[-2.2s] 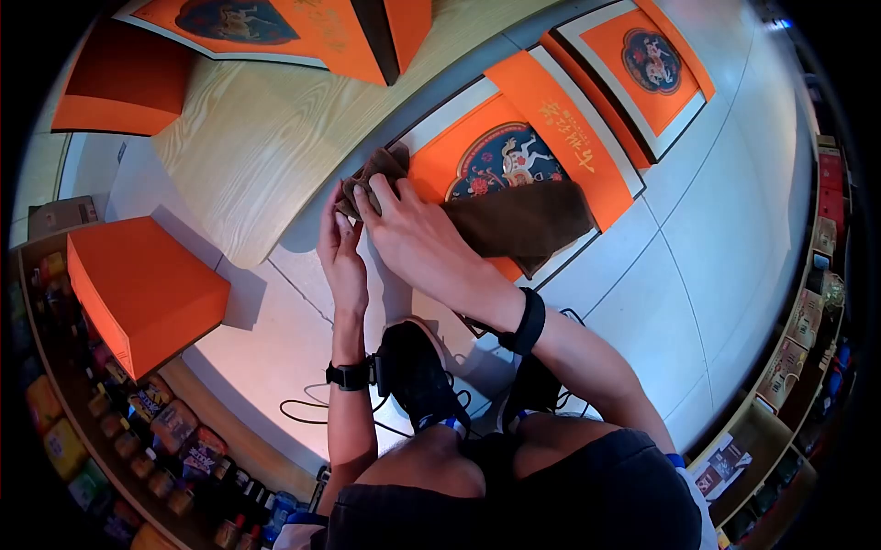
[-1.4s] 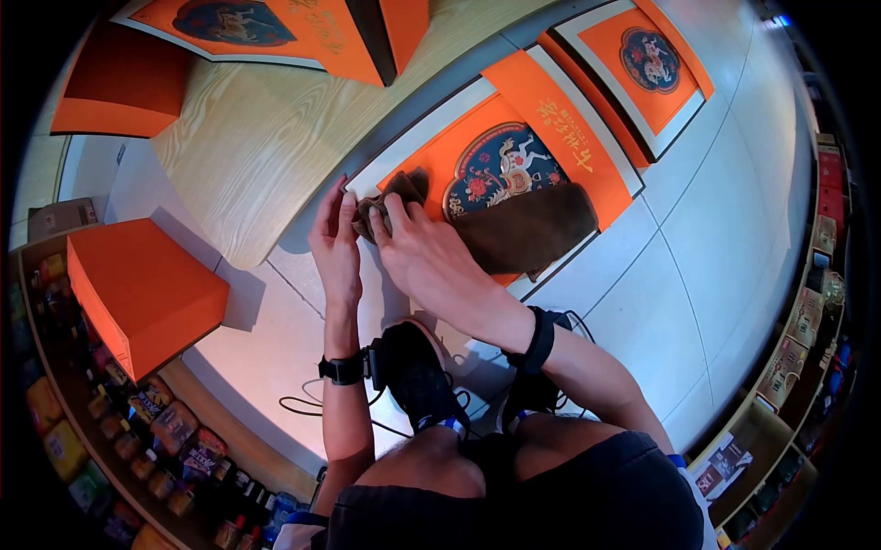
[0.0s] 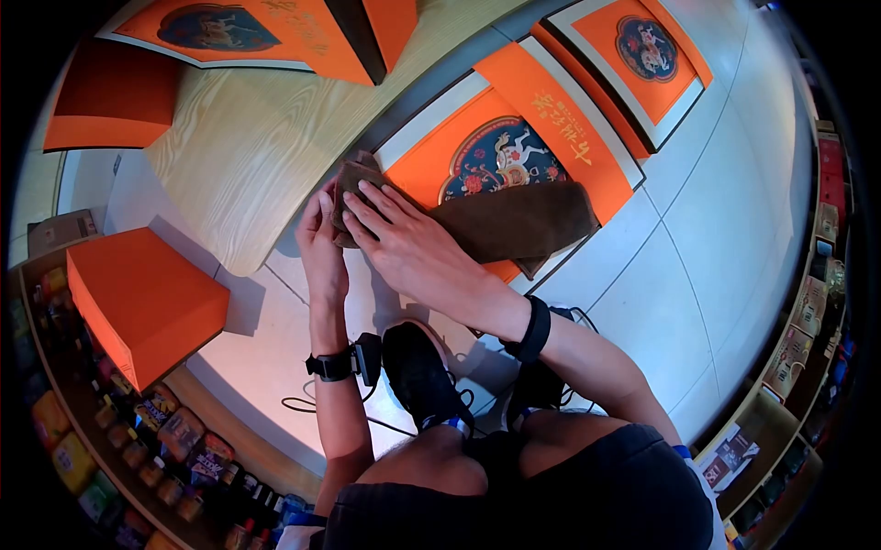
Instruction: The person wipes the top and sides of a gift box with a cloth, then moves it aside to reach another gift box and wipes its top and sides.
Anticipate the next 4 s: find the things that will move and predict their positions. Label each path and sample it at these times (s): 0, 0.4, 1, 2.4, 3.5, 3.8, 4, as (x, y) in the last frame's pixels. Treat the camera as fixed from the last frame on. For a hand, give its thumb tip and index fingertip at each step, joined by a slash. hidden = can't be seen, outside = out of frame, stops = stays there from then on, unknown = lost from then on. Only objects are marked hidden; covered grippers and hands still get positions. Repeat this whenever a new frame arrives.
brown cloth: (475, 220) (479, 228) (485, 236) (460, 219) (501, 215) (399, 215) (433, 214)
left hand: (326, 192)/(338, 173) (338, 182)/(345, 169) (339, 178)/(346, 167) (490, 359)/(478, 293) (336, 207)/(333, 186) (343, 175)/(346, 147) (343, 180)/(352, 153)
right hand: (380, 244)/(356, 206) (384, 256)/(368, 220) (401, 277)/(383, 239) (485, 203)/(477, 169) (491, 223)/(509, 159) (405, 229)/(384, 188) (379, 243)/(364, 198)

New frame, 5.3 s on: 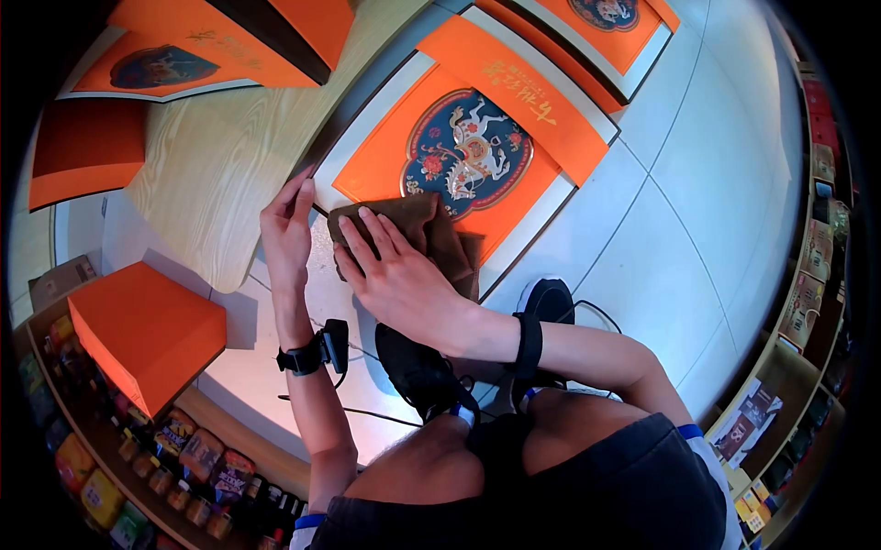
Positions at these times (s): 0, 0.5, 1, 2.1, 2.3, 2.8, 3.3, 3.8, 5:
brown cloth: (416, 236) (425, 245) (436, 248) (454, 262) (457, 264) (468, 270) (483, 277) (495, 286) (551, 191)
left hand: (306, 178)/(312, 166) (306, 178)/(313, 164) (305, 177)/(313, 164) (305, 177)/(311, 163) (306, 177)/(312, 163) (306, 176)/(313, 162) (306, 177)/(312, 163) (305, 177)/(311, 161) (333, 187)/(292, 187)
right hand: (364, 277)/(346, 240) (379, 289)/(359, 251) (393, 294)/(368, 255) (411, 310)/(390, 270) (419, 312)/(392, 273) (436, 319)/(405, 279) (455, 326)/(423, 288) (468, 332)/(436, 300) (552, 203)/(552, 136)

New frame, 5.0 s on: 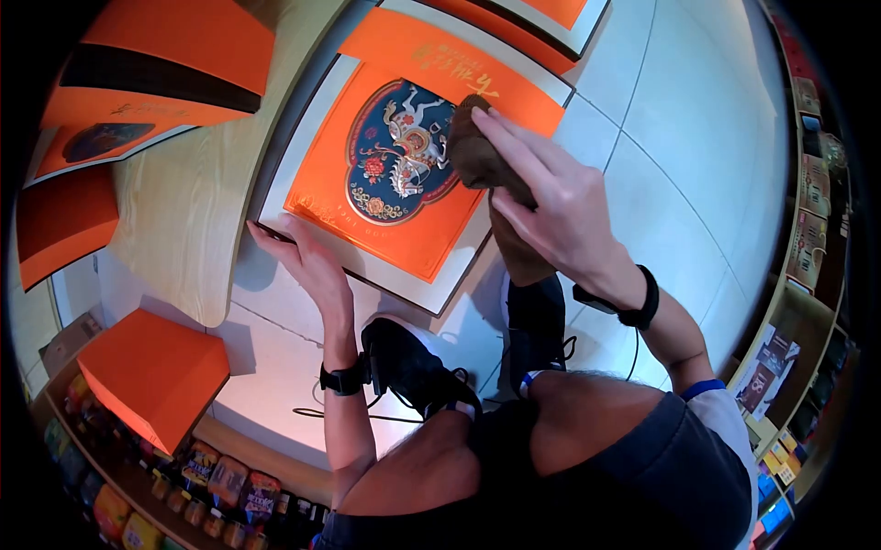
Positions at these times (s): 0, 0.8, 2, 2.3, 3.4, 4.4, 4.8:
brown cloth: (493, 172) (478, 180) (451, 234) (444, 248) (368, 188) (366, 143) (364, 151)
right hand: (501, 184)/(477, 113) (456, 207)/(448, 153) (440, 264)/(409, 226) (430, 284)/(397, 250) (379, 189)/(343, 136) (313, 186)/(282, 157) (313, 197)/(281, 168)

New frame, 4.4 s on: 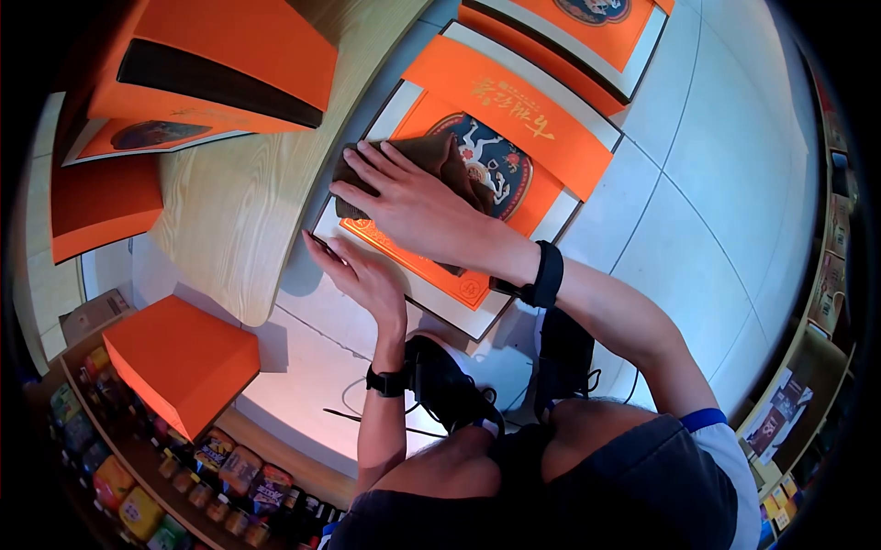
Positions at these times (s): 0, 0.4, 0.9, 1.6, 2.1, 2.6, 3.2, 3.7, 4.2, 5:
brown cloth: (427, 172) (424, 179) (423, 196) (425, 209) (431, 228) (433, 239) (440, 263) (441, 288) (490, 151) (490, 162)
left hand: (333, 236)/(307, 228) (334, 237)/(307, 228) (339, 238)/(308, 227) (345, 236)/(305, 227) (325, 243)/(310, 222) (329, 241)/(310, 223) (328, 239)/(309, 221) (334, 236)/(304, 222) (354, 225)/(321, 202) (367, 205)/(334, 185)
right hand: (373, 207)/(344, 176) (372, 218)/(342, 187) (370, 241)/(345, 215) (374, 254)/(346, 229) (386, 271)/(358, 248) (393, 281)/(365, 260) (410, 313)/(366, 283) (449, 297)/(386, 244) (494, 136)/(469, 74) (455, 178)/(422, 129)

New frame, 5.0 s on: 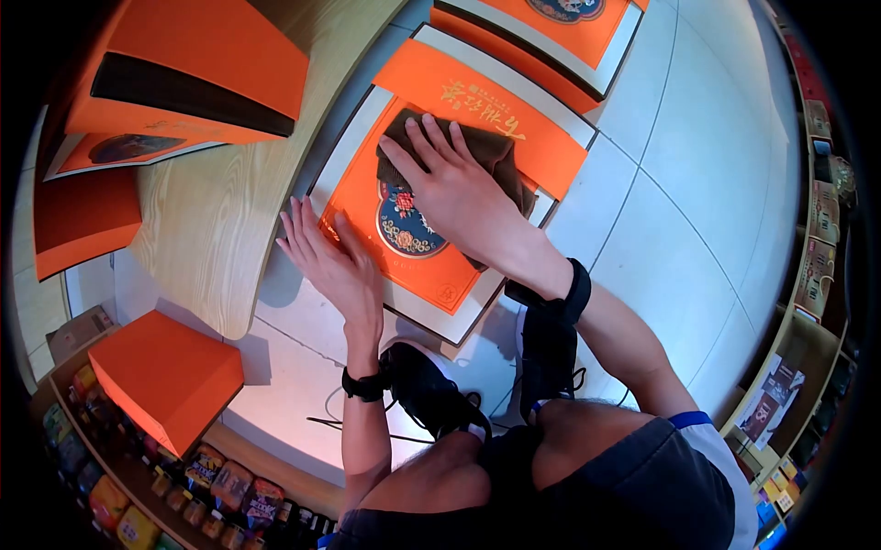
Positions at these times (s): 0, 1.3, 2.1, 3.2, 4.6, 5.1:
brown cloth: (461, 165) (452, 205) (451, 226) (469, 253) (492, 167) (489, 186)
right hand: (427, 183)/(393, 134) (405, 233)/(380, 194) (408, 260)/(380, 219) (475, 232)/(429, 163) (469, 191)/(432, 136) (473, 219)/(434, 159)

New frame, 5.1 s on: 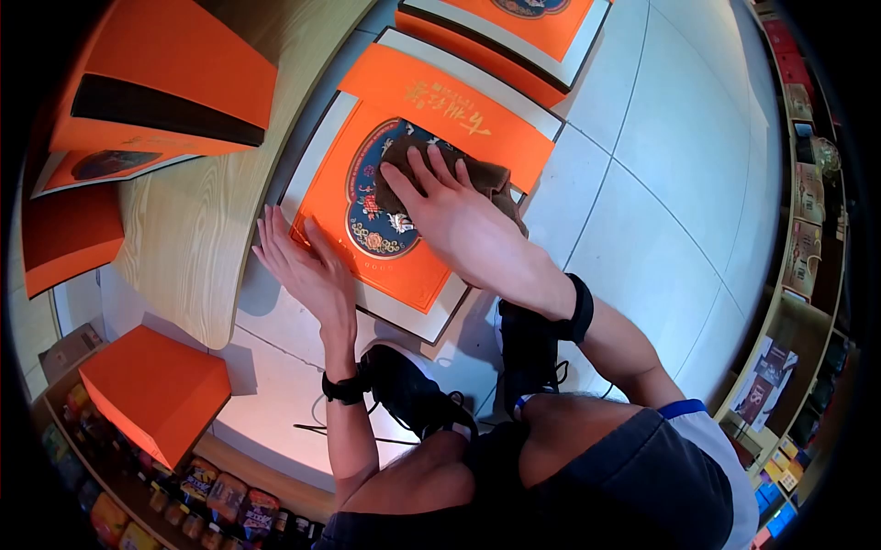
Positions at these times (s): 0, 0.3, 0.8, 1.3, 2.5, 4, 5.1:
brown cloth: (454, 183) (450, 196) (443, 221) (395, 272) (375, 138) (373, 190) (583, 176)
right hand: (441, 217)/(397, 159) (438, 231)/(394, 173) (434, 260)/(391, 196) (403, 292)/(369, 245) (336, 157)/(323, 109) (318, 216)/(297, 176) (578, 139)/(566, 105)

